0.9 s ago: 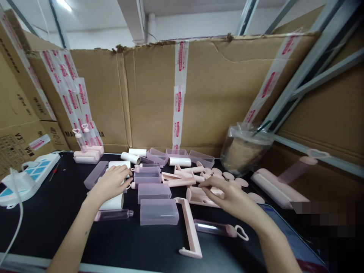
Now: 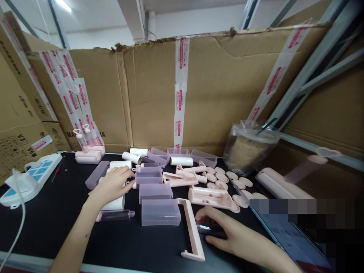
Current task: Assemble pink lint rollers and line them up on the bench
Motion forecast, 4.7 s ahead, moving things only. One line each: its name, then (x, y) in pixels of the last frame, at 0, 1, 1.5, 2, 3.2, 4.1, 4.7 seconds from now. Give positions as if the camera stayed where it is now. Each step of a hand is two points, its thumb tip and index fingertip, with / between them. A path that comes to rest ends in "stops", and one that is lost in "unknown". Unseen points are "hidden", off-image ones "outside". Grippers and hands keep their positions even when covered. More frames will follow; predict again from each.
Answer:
pink roller frame: (193, 230) (150, 192) (138, 191) (156, 194) (167, 206) (167, 211) (168, 211)
clear purple handle with heart loop: (210, 229) (172, 218) hidden hidden hidden hidden hidden
clear-handled screwdriver: (237, 189) (237, 189) (231, 179) (267, 180) (212, 199) (211, 202) (206, 200)
left hand: (134, 179)/(134, 179) (169, 198)/(173, 192) (149, 196)/(149, 188) (150, 193)/(146, 180) (163, 209)/(164, 197) (164, 212)/(166, 193) (168, 213)/(168, 196)
right hand: (212, 238)/(198, 223) (186, 217)/(177, 201) (231, 182)/(234, 183) (255, 176)/(240, 171) (192, 194)/(189, 194) (188, 199)/(185, 198) (189, 195)/(186, 194)

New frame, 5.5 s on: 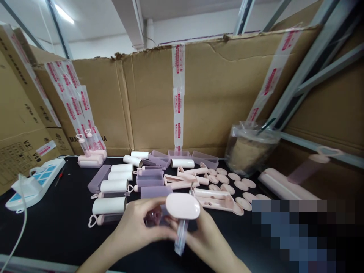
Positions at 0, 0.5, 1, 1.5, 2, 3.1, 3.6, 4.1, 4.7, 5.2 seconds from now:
pink roller frame: (183, 209) (209, 216) (198, 213) (212, 232) (217, 230) stops
clear purple handle with heart loop: (152, 218) (121, 228) (122, 218) (124, 240) (113, 242) (154, 168) (152, 165) stops
clear-handled screwdriver: (182, 231) (234, 225) (221, 218) (259, 255) hidden (245, 194) (244, 190) stops
pink roller frame: (90, 159) (90, 159) (90, 159) (90, 159) (90, 159) (90, 159) (95, 155) (122, 159) (173, 195) (226, 171)
clear purple handle with heart loop: (84, 146) (84, 146) (84, 146) (84, 146) (84, 146) (84, 146) (85, 144) (124, 139) (210, 197) (257, 182)
white lint roll: (90, 164) (90, 164) (90, 164) (90, 164) (90, 164) (90, 164) (95, 161) (125, 165) (160, 193) (210, 167)
translucent purple roller cover: hidden hidden hidden hidden hidden hidden (95, 163) (122, 168) (155, 196) (95, 157)
left hand: (174, 235)/(167, 202) (129, 234)/(137, 223) (128, 221)/(135, 208) (133, 234)/(138, 211) (114, 247)/(116, 231) (159, 162)/(158, 157) (100, 153)/(82, 150) (128, 168)/(120, 145) (167, 192)/(153, 163) (99, 150)/(94, 147)
right hand: (171, 221)/(170, 198) (221, 224)/(214, 219) (213, 215)/(200, 204) (229, 224)/(216, 208) unknown

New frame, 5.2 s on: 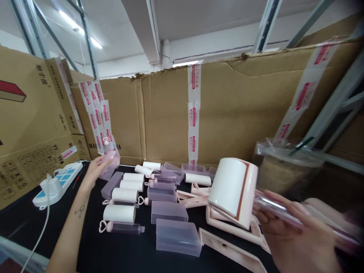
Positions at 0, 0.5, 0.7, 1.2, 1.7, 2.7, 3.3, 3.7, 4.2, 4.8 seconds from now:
pink roller frame: (249, 196) (216, 201) (195, 210) (188, 183) (195, 189) (200, 199) (202, 196) (207, 198) (226, 178) (217, 184)
clear purple handle with heart loop: (290, 215) (267, 220) (245, 232) (207, 227) (203, 227) (197, 227) (201, 217) (204, 209) (208, 200) (215, 214)
white lint roll: (229, 188) (200, 193) (180, 202) (170, 184) (181, 186) (187, 197) (186, 192) (187, 193) (116, 157) (91, 207)
translucent purple roller cover: (110, 165) (102, 180) stops
round pink end cap: hidden hidden hidden hidden hidden hidden (197, 192) (195, 195) (118, 145) hidden
left hand: (113, 158)/(109, 155) (110, 161)/(98, 157) (146, 167)/(152, 168) (188, 197)/(178, 164) (193, 198)/(189, 176) (199, 206)/(197, 185) (204, 206)/(196, 178) (203, 207)/(195, 180) (128, 158)/(115, 142) (102, 198)/(98, 191)
right hand: (283, 200)/(267, 193) (246, 200)/(230, 196) (217, 220)/(209, 205) (215, 201)/(206, 184) (199, 193)/(193, 182) (214, 202)/(201, 199) (208, 194)/(200, 188) (209, 196)/(204, 190) (258, 177)/(259, 167) (244, 182)/(248, 168)

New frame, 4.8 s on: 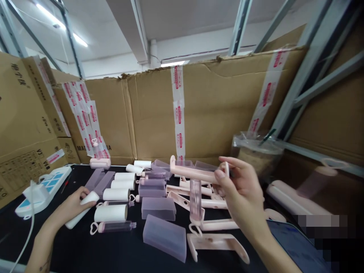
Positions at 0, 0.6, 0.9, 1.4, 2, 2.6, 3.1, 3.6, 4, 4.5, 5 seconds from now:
pink roller frame: (196, 174) (150, 166) (149, 172) stops
clear purple handle with heart loop: (196, 200) (159, 181) (159, 185) hidden hidden hidden (157, 187) stops
white lint roll: (82, 210) (110, 180) (123, 181) (153, 186) (161, 190) (155, 187) (158, 196) (160, 199) (132, 182) (82, 197) (86, 203)
round pink end cap: hidden hidden hidden (172, 190) (180, 196) (190, 188) (186, 200) (188, 203) (211, 171) (225, 183) (227, 184)
left hand: (94, 200)/(90, 194) (113, 170)/(108, 162) (124, 164)/(130, 167) (148, 175)/(150, 168) (154, 184)/(153, 174) (149, 179)/(149, 173) (158, 201)/(171, 187) (160, 203)/(175, 192) (136, 188)/(139, 171) (91, 201)/(95, 189) (90, 207)/(94, 196)
right hand: (218, 170)/(221, 158) (156, 154)/(157, 153) (153, 159)/(154, 155) (173, 195)/(174, 183) (180, 202)/(181, 191) (194, 193)/(190, 180) (176, 204)/(173, 191) (182, 210)/(177, 198) (210, 173)/(212, 169) (222, 182)/(225, 181) (233, 185)/(228, 183)

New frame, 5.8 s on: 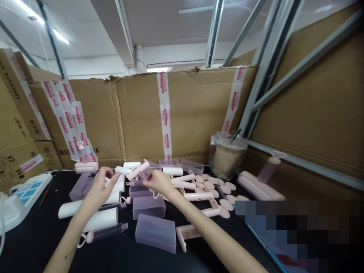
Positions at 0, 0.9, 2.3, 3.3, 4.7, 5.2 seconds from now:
clear-handled screwdriver: (222, 194) hidden (195, 187) (201, 197) (192, 190) (192, 189)
pink roller frame: (138, 170) (144, 189) (148, 202) (155, 203) (154, 203) (152, 197)
clear purple handle with heart loop: (147, 180) hidden (137, 192) hidden (139, 189) (136, 187)
left hand: (117, 175)/(113, 175) (145, 196)/(147, 188) (152, 207)/(142, 174) (151, 200)/(144, 170) (150, 198)/(139, 168) (150, 193)/(141, 168)
right hand: (144, 180)/(149, 181) (215, 183)/(216, 184) (181, 184)/(184, 181) (182, 188)/(180, 190) (180, 184)/(176, 185) (178, 184)/(174, 185)

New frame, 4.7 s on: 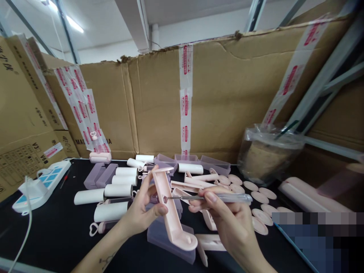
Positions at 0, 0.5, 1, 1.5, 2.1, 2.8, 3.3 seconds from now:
clear-handled screwdriver: (219, 198) (219, 197) (215, 201) (227, 202) (218, 200) (205, 197) (197, 244)
pink roller frame: (170, 210) (168, 202) (175, 219) (176, 217) (176, 221) (174, 217) (170, 196)
clear purple handle with heart loop: (152, 197) (150, 195) hidden hidden hidden (154, 210) (156, 212)
left hand: (165, 206)/(152, 165) (166, 199)/(155, 165) (175, 225)/(175, 201) (178, 226)/(175, 218) (179, 235)/(173, 225) (179, 227)/(174, 215) (179, 231)/(167, 205)
right hand: (206, 192)/(201, 192) (204, 192)/(198, 192) (192, 204)/(190, 201) (201, 200)/(195, 202) (196, 200)/(192, 203) (190, 195)/(185, 200) (177, 216)/(175, 212)

